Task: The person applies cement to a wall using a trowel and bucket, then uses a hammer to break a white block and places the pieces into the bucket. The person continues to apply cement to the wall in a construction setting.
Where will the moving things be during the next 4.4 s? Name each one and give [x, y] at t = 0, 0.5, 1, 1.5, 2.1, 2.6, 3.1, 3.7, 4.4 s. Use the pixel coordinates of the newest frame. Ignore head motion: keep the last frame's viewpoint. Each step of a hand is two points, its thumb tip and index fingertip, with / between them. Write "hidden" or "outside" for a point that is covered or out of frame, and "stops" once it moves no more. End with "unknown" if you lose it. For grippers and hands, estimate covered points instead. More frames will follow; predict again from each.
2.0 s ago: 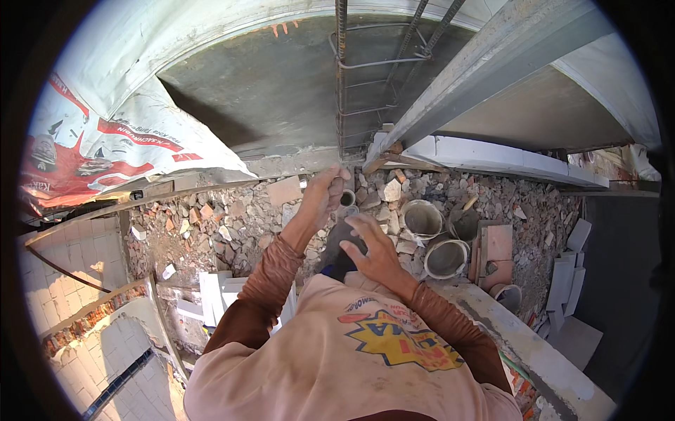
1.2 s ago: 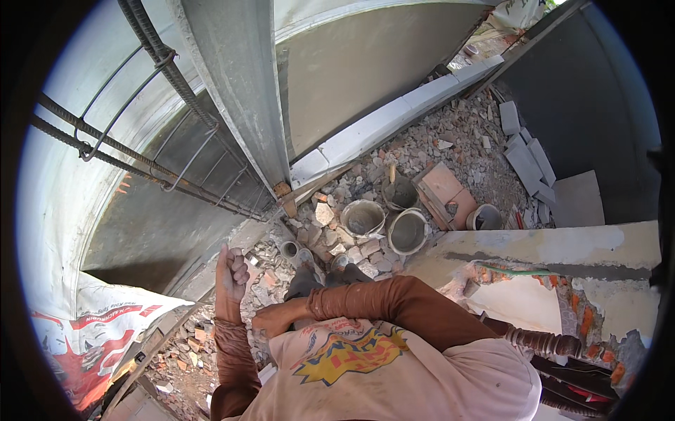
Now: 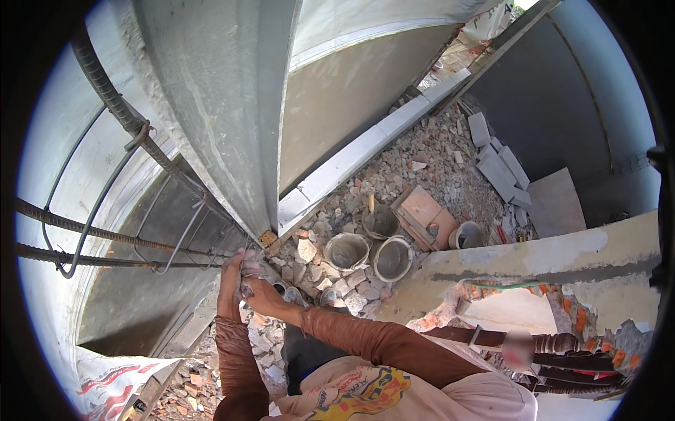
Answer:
thin mason's string line: [243, 272] [240, 250] [235, 244] [224, 253] [231, 265] [237, 268] [244, 275] [247, 262] [282, 288]
left hand: [241, 250]/[251, 254] [241, 240]/[242, 251] [239, 238]/[237, 258] [230, 248]/[227, 261] [235, 257]/[230, 254] [239, 259]/[230, 256] [239, 267]/[233, 263] [251, 254]/[252, 261] [278, 287]/[283, 287]
right hand: [249, 295]/[241, 285] [256, 301]/[249, 295] [307, 313]/[304, 297] [392, 325]/[390, 325] [375, 324]/[371, 324] [287, 267]/[285, 257] [273, 269]/[271, 255] [328, 289]/[314, 270] [289, 283]/[289, 277]

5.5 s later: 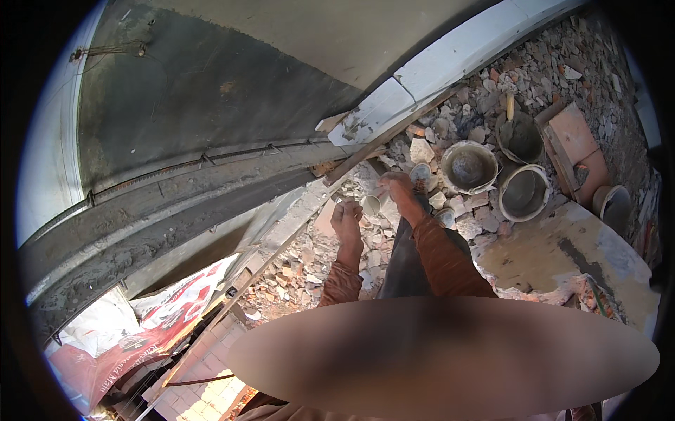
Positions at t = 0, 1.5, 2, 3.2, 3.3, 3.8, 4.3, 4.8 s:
thin mason's string line: [364, 195] [401, 119] [389, 127] [348, 214] [359, 214] [372, 182] [345, 154] [346, 224]
left hand: [349, 200]/[353, 199] [420, 90]/[408, 99] [405, 94]/[395, 94] [351, 190]/[353, 190] [357, 191]/[359, 190] [375, 189]/[377, 185] [365, 228]/[367, 229] [349, 223]/[350, 221]
right hand: [382, 179]/[376, 182] [386, 168]/[387, 172] [384, 161]/[382, 164] [357, 244]/[355, 234] [373, 236]/[371, 224] [370, 172]/[370, 176] [343, 152]/[342, 152] [352, 254]/[346, 231]

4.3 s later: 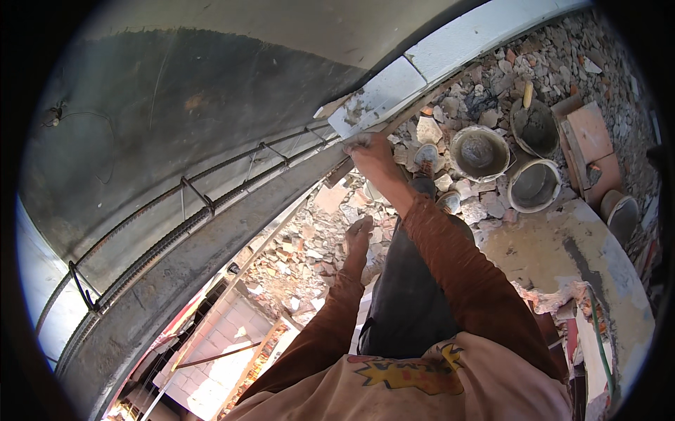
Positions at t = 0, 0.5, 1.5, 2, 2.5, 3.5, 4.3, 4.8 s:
thin mason's string line: [348, 147] [348, 217] hidden hidden hidden hidden hidden hidden
left hand: [369, 220]/[371, 219] [352, 215]/[353, 211] [376, 233]/[380, 230] [406, 211]/[399, 210] [441, 93]/[430, 95] [509, 9]/[499, 8] unknown
right hand: [346, 146]/[345, 145] [356, 252]/[350, 230] [489, 292]/[492, 287] [575, 328]/[581, 321] unknown

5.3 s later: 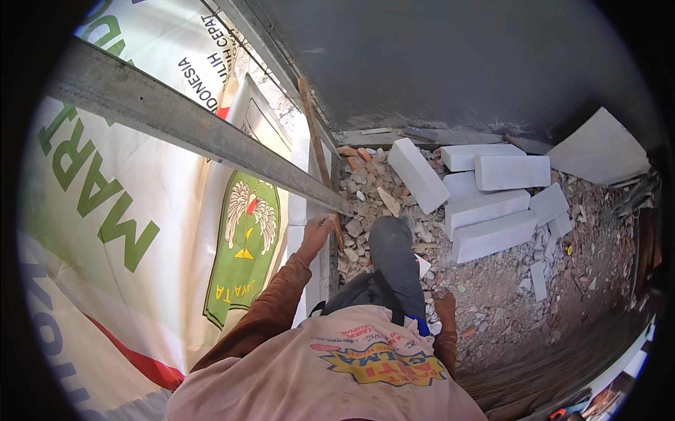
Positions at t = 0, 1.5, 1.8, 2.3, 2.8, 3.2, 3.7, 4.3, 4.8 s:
left hand: [332, 219]/[334, 219] [360, 174]/[358, 174] [366, 168]/[365, 167] [358, 187]/[353, 183] [273, 207]/[269, 205] [299, 122]/[298, 125] [297, 106]/[298, 111] [291, 96]/[295, 100] [289, 92]/[293, 95]
right hand: [434, 293]/[439, 287] [313, 104]/[309, 97] [312, 106]/[307, 97] [314, 105]/[306, 95] [313, 107]/[305, 95] [340, 113]/[336, 107] [403, 129]/[402, 127] [423, 133]/[423, 132] [423, 134]/[422, 133]

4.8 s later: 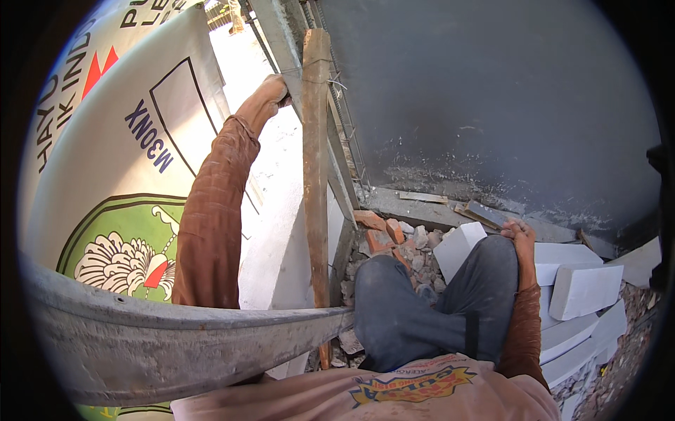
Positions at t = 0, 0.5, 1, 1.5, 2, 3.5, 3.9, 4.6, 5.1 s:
thin mason's string line: [288, 95] [289, 90] [291, 91] [288, 84] [293, 89] [274, 51] [279, 61] [274, 74] [245, 88]
left hand: [294, 77]/[298, 83] [292, 82]/[295, 89] [297, 81]/[296, 88] [291, 76]/[294, 80] [294, 84]/[298, 90] [274, 56]/[276, 67] [276, 57]/[281, 58] [271, 71]/[272, 74] [239, 86]/[237, 102]
right hand: [512, 222]/[508, 219] [510, 221]/[505, 220] [513, 224]/[508, 224] [513, 222]/[507, 222] [506, 213]/[509, 208] [304, 53]/[278, 3] [304, 55]/[276, 4] [297, 54]/[272, 6] [306, 43]/outside

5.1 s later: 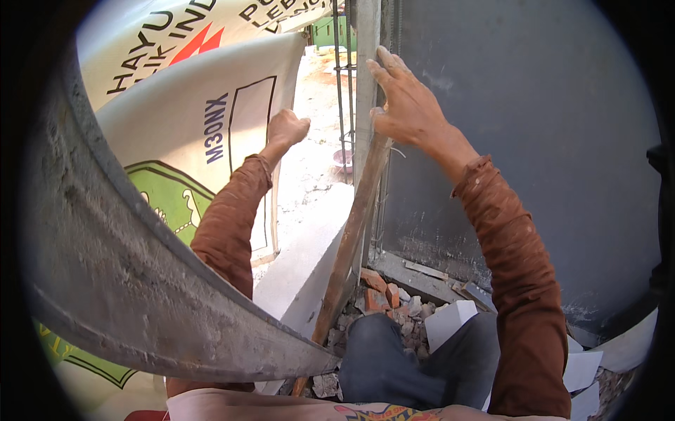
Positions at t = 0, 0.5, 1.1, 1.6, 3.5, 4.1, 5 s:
thin mason's string line: [308, 123] [302, 127] [327, 176] [332, 164] outside [336, 144] [314, 149]
left hand: [303, 119]/[296, 133] [294, 118]/[288, 129] [331, 175]/[321, 183] [330, 163]/[327, 171] unknown
right hand: [386, 108]/[377, 61] [326, 138]/[339, 144] [459, 160]/[455, 183] [468, 155]/[467, 177] [470, 167]/[468, 189] [461, 170]/[459, 189] [461, 168]/[459, 186]

